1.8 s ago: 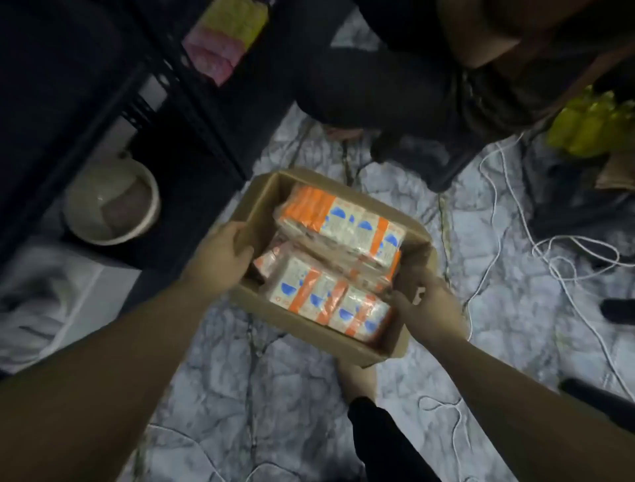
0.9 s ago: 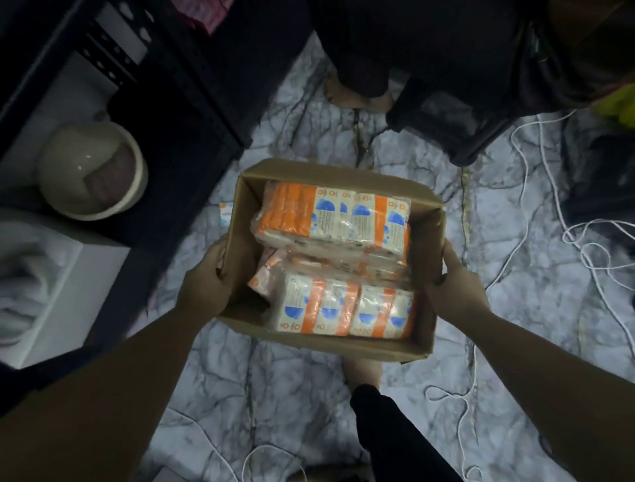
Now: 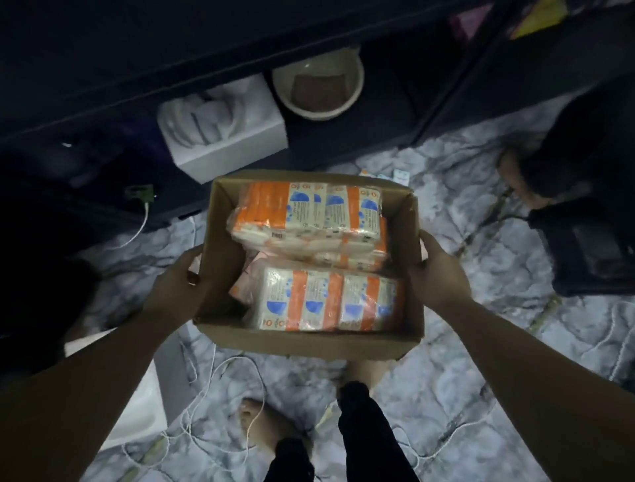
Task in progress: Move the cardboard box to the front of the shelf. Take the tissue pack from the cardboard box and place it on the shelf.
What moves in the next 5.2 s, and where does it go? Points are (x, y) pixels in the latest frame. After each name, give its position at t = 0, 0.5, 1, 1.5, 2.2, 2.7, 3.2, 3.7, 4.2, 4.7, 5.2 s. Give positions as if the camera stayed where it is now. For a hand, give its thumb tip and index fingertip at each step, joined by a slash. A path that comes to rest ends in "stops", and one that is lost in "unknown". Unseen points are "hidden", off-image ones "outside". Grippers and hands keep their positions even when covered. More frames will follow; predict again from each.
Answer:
open cardboard box: (312, 264) (225, 257) (198, 266) (215, 275) (215, 275) (215, 275) (215, 275) (215, 275) hidden hidden hidden
tissue pack with wide orange end: (308, 212) (241, 213) (237, 218) (242, 219) (196, 233) hidden hidden hidden hidden hidden hidden
orange-striped tissue pack: (325, 300) (288, 279) (286, 283) (286, 285) (262, 284) (251, 254) hidden hidden hidden hidden hidden
orange-striped tissue pack: (322, 254) (79, 273) (5, 299) hidden hidden hidden hidden hidden hidden hidden hidden
left hand: (208, 277)/(206, 248) (185, 295)/(172, 271) (194, 295)/(169, 275) (219, 241)/(191, 229) (181, 256)/(158, 247) outside unknown
right hand: (411, 253)/(415, 230) (342, 214)/(346, 193) (334, 228)/(341, 204) (272, 306)/(274, 256) (258, 306)/(268, 259) (284, 295)/(332, 210) unknown

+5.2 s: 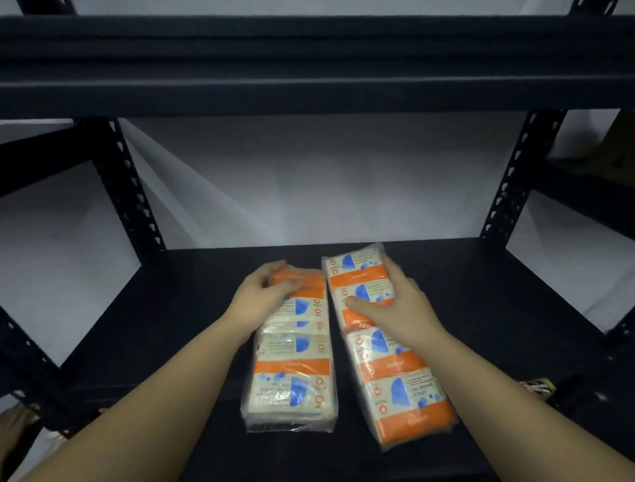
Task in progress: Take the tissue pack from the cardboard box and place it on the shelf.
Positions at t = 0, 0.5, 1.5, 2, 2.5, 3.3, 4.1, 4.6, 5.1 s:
tissue pack with wide orange end: (293, 346) (296, 349) (304, 297) stops
orange-striped tissue pack: (385, 343) (382, 344) (439, 336) (466, 330) (460, 317) (490, 296) (507, 295) (509, 288) (499, 277)
left hand: (301, 281)/(289, 264) (319, 303)/(310, 275) (377, 309)/(384, 262) (424, 321)/(440, 281) (411, 302)/(421, 270) (418, 263)/(424, 243) (447, 250)/(446, 240) (449, 244)/(444, 239) (450, 290)/(432, 265)
right hand: (348, 299)/(378, 251) (343, 290)/(360, 260) (428, 326)/(415, 291) (489, 375)/(492, 309) (495, 357)/(498, 303) (550, 356)/(572, 307) (548, 343)/(580, 307) (532, 337)/(574, 303) (519, 318)/(529, 289)

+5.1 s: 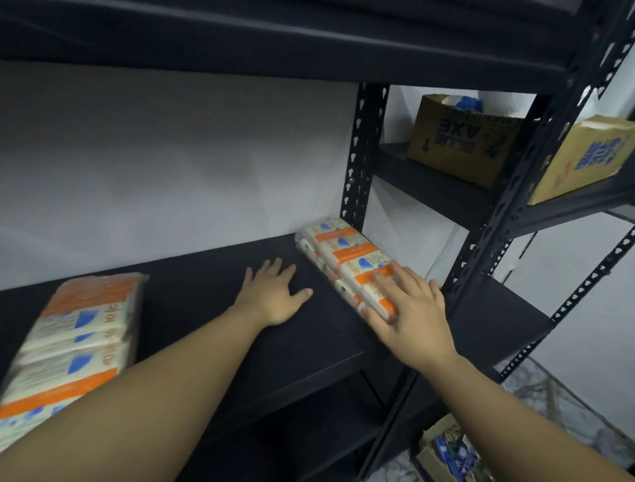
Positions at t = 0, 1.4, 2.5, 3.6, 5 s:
tissue pack with wide orange end: (69, 353) (71, 355) (13, 341) stops
orange-striped tissue pack: (349, 266) (361, 271) stops
left hand: (310, 287)/(293, 262) (191, 365)/(172, 316) outside/(167, 479) outside outside
right hand: (367, 307)/(374, 275) (258, 375)/(268, 332) (284, 478)/(282, 424) outside outside

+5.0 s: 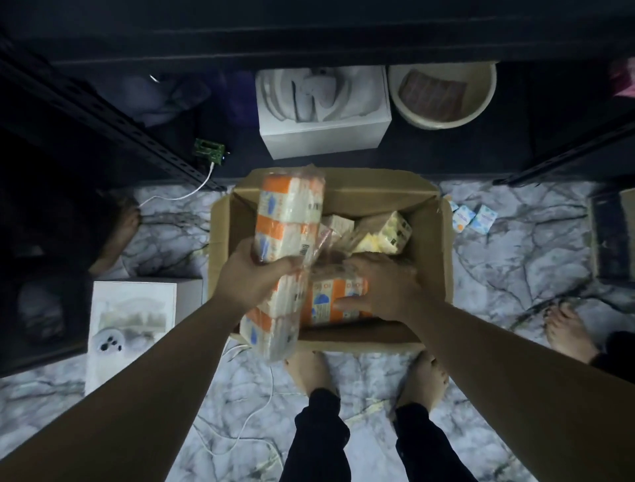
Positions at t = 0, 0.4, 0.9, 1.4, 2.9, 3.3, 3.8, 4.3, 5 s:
orange-striped tissue pack: (283, 263) (271, 261) (229, 220) hidden hidden hidden hidden hidden hidden
orange-striped tissue pack: (352, 296) (350, 298) (385, 226) hidden hidden hidden hidden hidden hidden
left hand: (301, 260)/(281, 247) (284, 264)/(272, 248) (248, 237)/(217, 198) unknown
right hand: (335, 304)/(345, 260) (323, 311)/(339, 275) (378, 205)/(406, 200) unknown

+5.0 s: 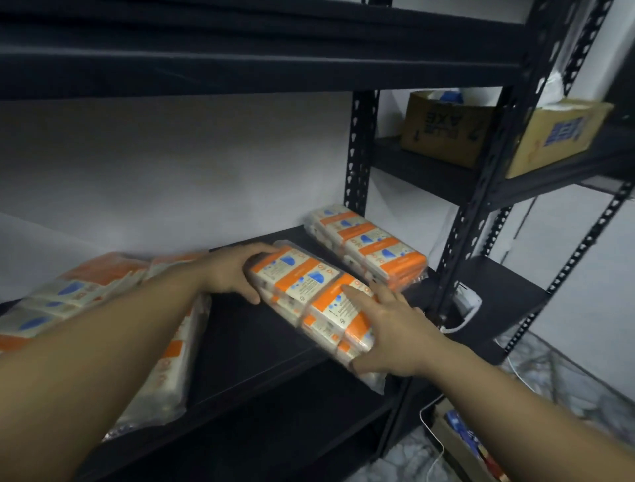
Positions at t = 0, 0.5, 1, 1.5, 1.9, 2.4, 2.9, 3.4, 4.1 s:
orange-striped tissue pack: (317, 303) (312, 301) (314, 292) (351, 216) (366, 201) (366, 213) (366, 216) stops
left hand: (255, 308)/(277, 255) (260, 294)/(269, 258) (260, 283)/(273, 253) (291, 210)/(292, 189) (314, 201)/(310, 185) (319, 209)/(311, 195) (346, 232)/(328, 212) (365, 245)/(333, 219) (381, 266)/(337, 226)
right hand: (349, 364)/(346, 281) (347, 344)/(370, 284) (360, 333)/(382, 291) (395, 254)/(411, 215) (391, 242)/(409, 204) (378, 257)/(403, 220) (357, 213)/(370, 197) (351, 207)/(357, 194) (373, 213)/(396, 192)

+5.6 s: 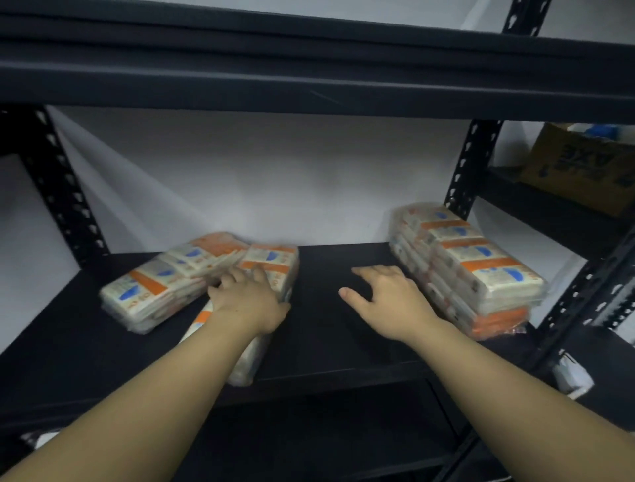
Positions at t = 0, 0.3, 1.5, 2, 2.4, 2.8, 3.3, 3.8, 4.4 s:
orange-striped tissue pack: (243, 308) (261, 309) (256, 310) (276, 274) (391, 214) (479, 212) (478, 215) (473, 219) (478, 226)
left hand: (288, 298)/(251, 266) (294, 319)/(291, 270) (203, 345)/(184, 297) (211, 293)/(198, 259) (317, 209)/(312, 191) (407, 196)/(408, 189) (420, 192)/(422, 186) (419, 194)/(421, 185) (424, 196)/(422, 187)
right hand: (343, 287)/(354, 266) (337, 285)/(348, 265) (308, 326)/(309, 279) (330, 282)/(339, 244) (440, 224)/(461, 199) (522, 229)/(554, 205) (507, 239)/(539, 215) (497, 242)/(525, 221) (495, 255)/(526, 232)

